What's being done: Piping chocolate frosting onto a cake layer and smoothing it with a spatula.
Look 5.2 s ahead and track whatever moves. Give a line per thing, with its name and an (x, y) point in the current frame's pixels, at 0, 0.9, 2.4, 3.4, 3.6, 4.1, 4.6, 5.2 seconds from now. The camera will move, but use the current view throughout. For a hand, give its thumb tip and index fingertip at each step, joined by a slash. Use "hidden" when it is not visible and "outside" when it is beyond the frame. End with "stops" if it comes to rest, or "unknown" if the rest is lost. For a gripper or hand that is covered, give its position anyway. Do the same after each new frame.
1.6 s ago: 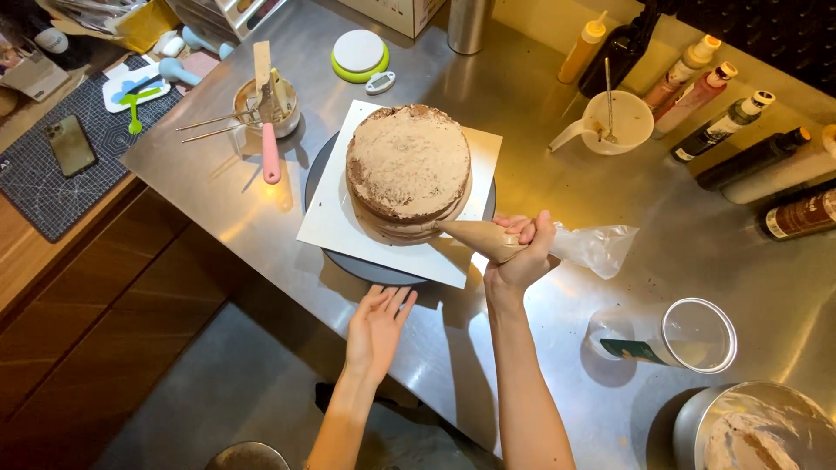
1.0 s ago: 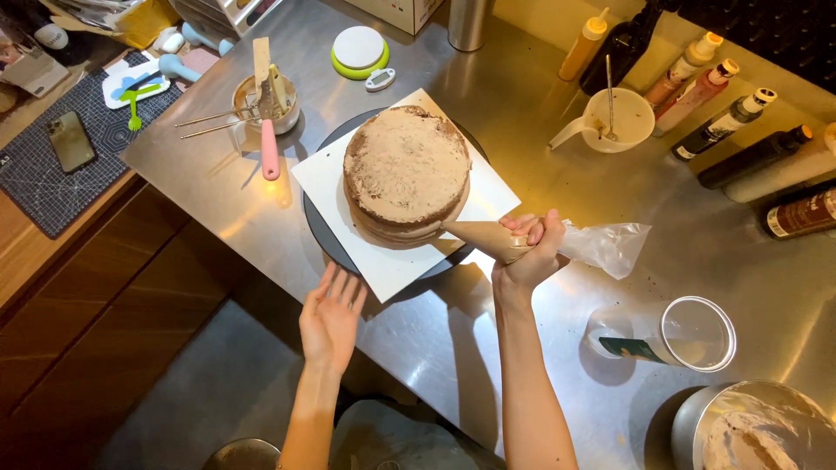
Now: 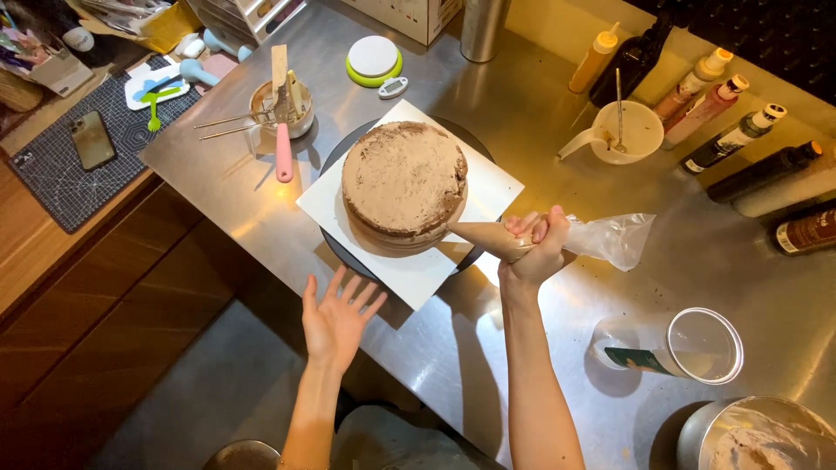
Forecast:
piping bag of chocolate frosting: (529, 240) (527, 231) (534, 227) (538, 238) (566, 256) (320, 338) (361, 355) (561, 237)
chocolate layer cake on square white board: (405, 185) (401, 179) (414, 171) (412, 184) (405, 182) stops
left hand: (305, 276)/(344, 263) (296, 285)/(344, 267) (297, 286)/(340, 267) (294, 279)/(337, 261) (281, 270)/(318, 256) (208, 201)/(257, 228) (289, 211)/(303, 217) (452, 311)/(453, 290)
right hand: (560, 210)/(543, 241) (551, 197)/(541, 223) (561, 189)/(553, 213) (567, 206)/(562, 224) (596, 223)/(574, 240) (306, 326)/(294, 319) (357, 350)/(316, 284) (601, 206)/(567, 225)

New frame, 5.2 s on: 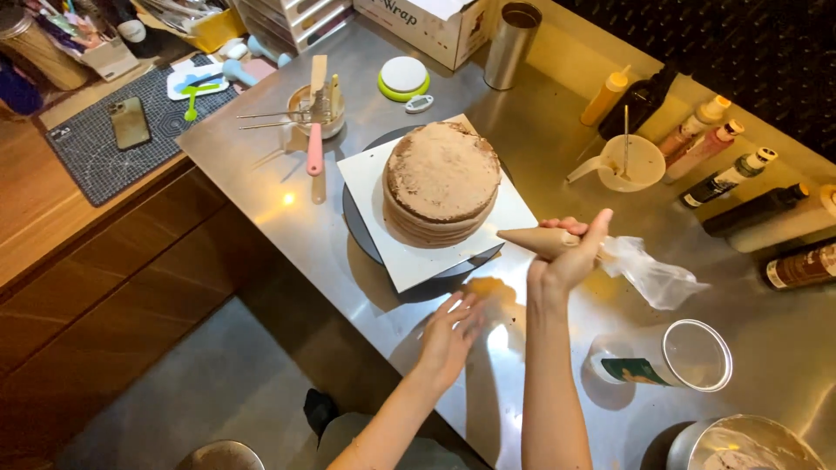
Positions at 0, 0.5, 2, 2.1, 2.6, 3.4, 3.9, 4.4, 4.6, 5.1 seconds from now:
piping bag of chocolate frosting: (575, 247) (555, 245) (561, 232) (568, 221) (552, 221) (561, 216) (570, 212) (573, 213) stops
dark round cake turntable: (431, 209) (441, 204) (444, 206) (450, 196) (436, 199) stops
left hand: (466, 308)/(467, 290) (464, 312)/(454, 280) (353, 279)/(381, 267) (350, 278)/(384, 265) (333, 282)/(371, 265) (321, 286)/(360, 267) (333, 288)/(368, 271) (332, 287)/(366, 271) (337, 285)/(371, 270) (343, 285)/(378, 271)
right hand: (614, 220)/(581, 236) (581, 217)/(554, 236) (579, 198)/(558, 223) (586, 194)/(565, 219) (570, 188)/(551, 211) (577, 181)/(567, 197) (584, 178)/(576, 193) (589, 176)/(583, 190) stops

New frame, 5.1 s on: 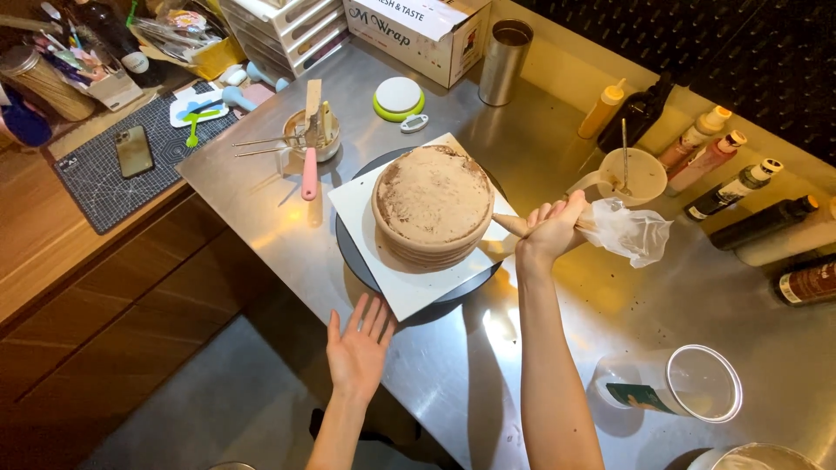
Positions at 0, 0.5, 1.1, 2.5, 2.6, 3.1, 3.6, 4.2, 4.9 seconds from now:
piping bag of chocolate frosting: (568, 227) (574, 224) (535, 234) (532, 199) (530, 197) (603, 300) (534, 400) (758, 368) (709, 437)
chocolate layer cake on square white board: (432, 204) (431, 210) (427, 207) (416, 197) stops
left hand: (332, 312)/(368, 295) (329, 312)/(368, 293) (328, 304)/(366, 286) (338, 315)/(369, 296) (338, 315)/(369, 296) (309, 302)/(335, 285) (557, 422)/(570, 444) (800, 388)/(771, 353) (651, 413)/(653, 405)
right hand: (578, 190)/(567, 205) (584, 194)/(563, 218) (552, 197)/(525, 224) (538, 163)/(526, 176) (534, 163)/(522, 176) (597, 306)/(643, 298) outside (670, 406)/(720, 368) (774, 433)/(746, 423)

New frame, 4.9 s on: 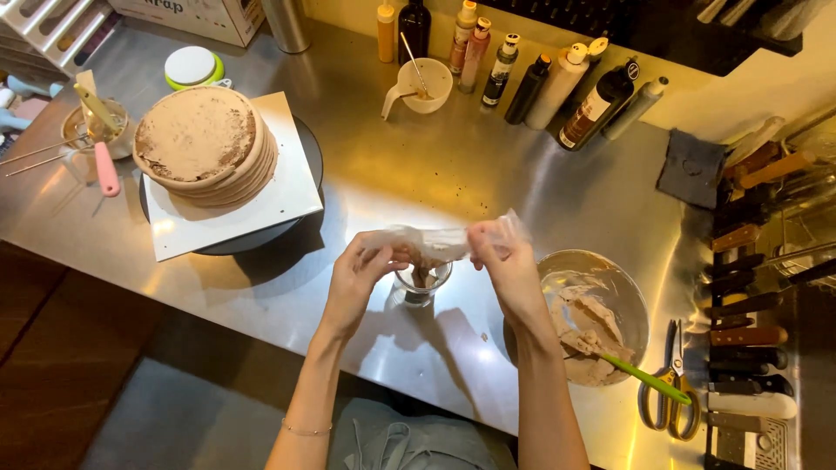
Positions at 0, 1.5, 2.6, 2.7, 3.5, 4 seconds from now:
steel mixing bowl: (584, 317) (584, 317) (592, 311) (590, 311) (595, 304) (615, 307)
green-handled spatula: (630, 369) (614, 354) (586, 320) (585, 334) (582, 263) (606, 254)
left hand: (382, 246)/(392, 243) (394, 323)/(403, 329) (556, 348)/(542, 316) (553, 347)/(543, 337) (551, 331)/(540, 297) (566, 331)/(557, 293)
right hand: (478, 232)/(468, 235) (613, 354)/(627, 349) (663, 346)/(650, 334) (662, 354)/(649, 340) (661, 299)/(648, 284) (675, 292)/(663, 275)

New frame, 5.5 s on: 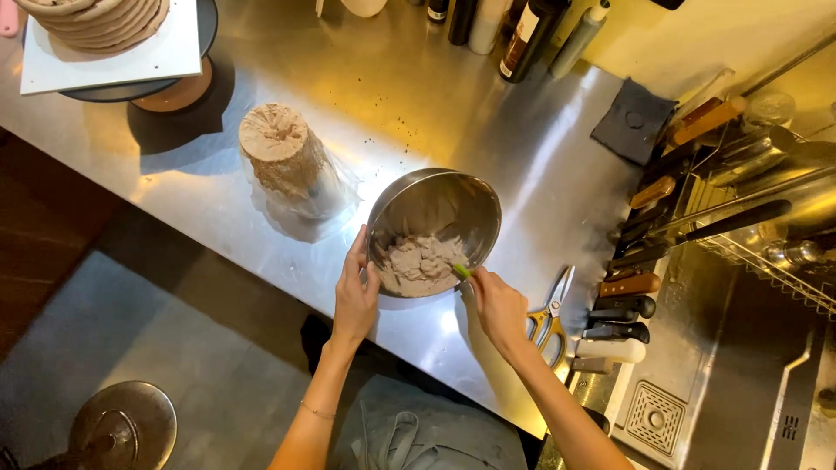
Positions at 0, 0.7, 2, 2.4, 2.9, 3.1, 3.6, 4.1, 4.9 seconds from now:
piping bag of chocolate frosting: (283, 154) (283, 154) (283, 154) (283, 154) (283, 154) (283, 154) (283, 154) (283, 154) (274, 177)
steel mixing bowl: (434, 232) (411, 210) (380, 188) (411, 198) (428, 203) (420, 204) stops
green-handled spatula: (458, 269) (438, 281) (460, 223) (484, 204) (451, 280) (432, 279) (295, 147) (392, 220) (384, 224)
left hand: (372, 264)/(360, 227) (336, 229)/(360, 226) (247, 233)/(272, 241) (358, 220)/(357, 223) (371, 223)/(367, 227) (357, 226)/(359, 231) (193, 169)/(216, 170) (212, 167)/(234, 163) (177, 156)/(211, 167)
right hand: (472, 280)/(477, 277) (456, 294)/(452, 300) (443, 231)/(454, 226) (498, 234)/(494, 222) (464, 282)/(467, 287) (446, 291)/(442, 299) (289, 179)/(296, 169) (359, 236)/(367, 227) (322, 199)/(285, 197)

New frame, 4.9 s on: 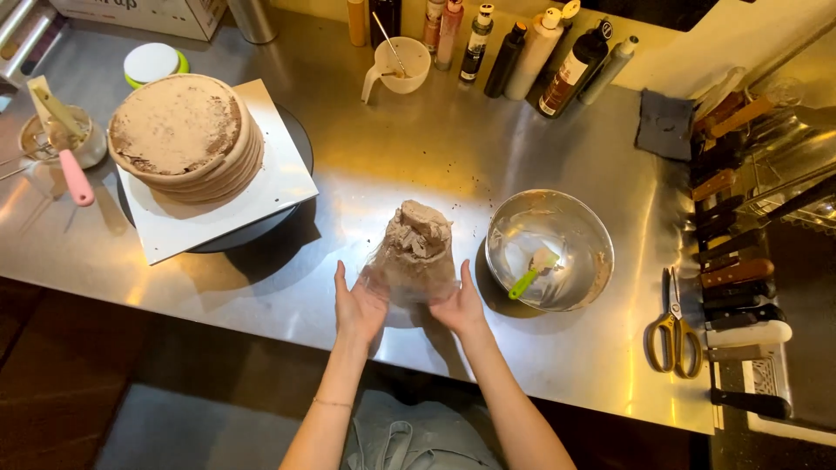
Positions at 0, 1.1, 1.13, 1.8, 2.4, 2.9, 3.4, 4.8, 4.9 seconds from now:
piping bag of chocolate frosting: (415, 255) (566, 83) (567, 101) (750, 64) (454, 58) (135, 3) (148, 11) (143, 52) (141, 56)
left hand: (341, 263)/(374, 263) (456, 16)/(532, 10) (475, 29)/(542, 21) (749, 83)/outside outside outside outside (150, 292)/(184, 281) (159, 282)/(196, 271)
right hand: (466, 261)/(437, 270) (699, 97)/(654, 42) (694, 113)/(656, 59) outside (442, 48)/outside outside outside (61, 1)/(98, 23) (58, 7)/(93, 26)

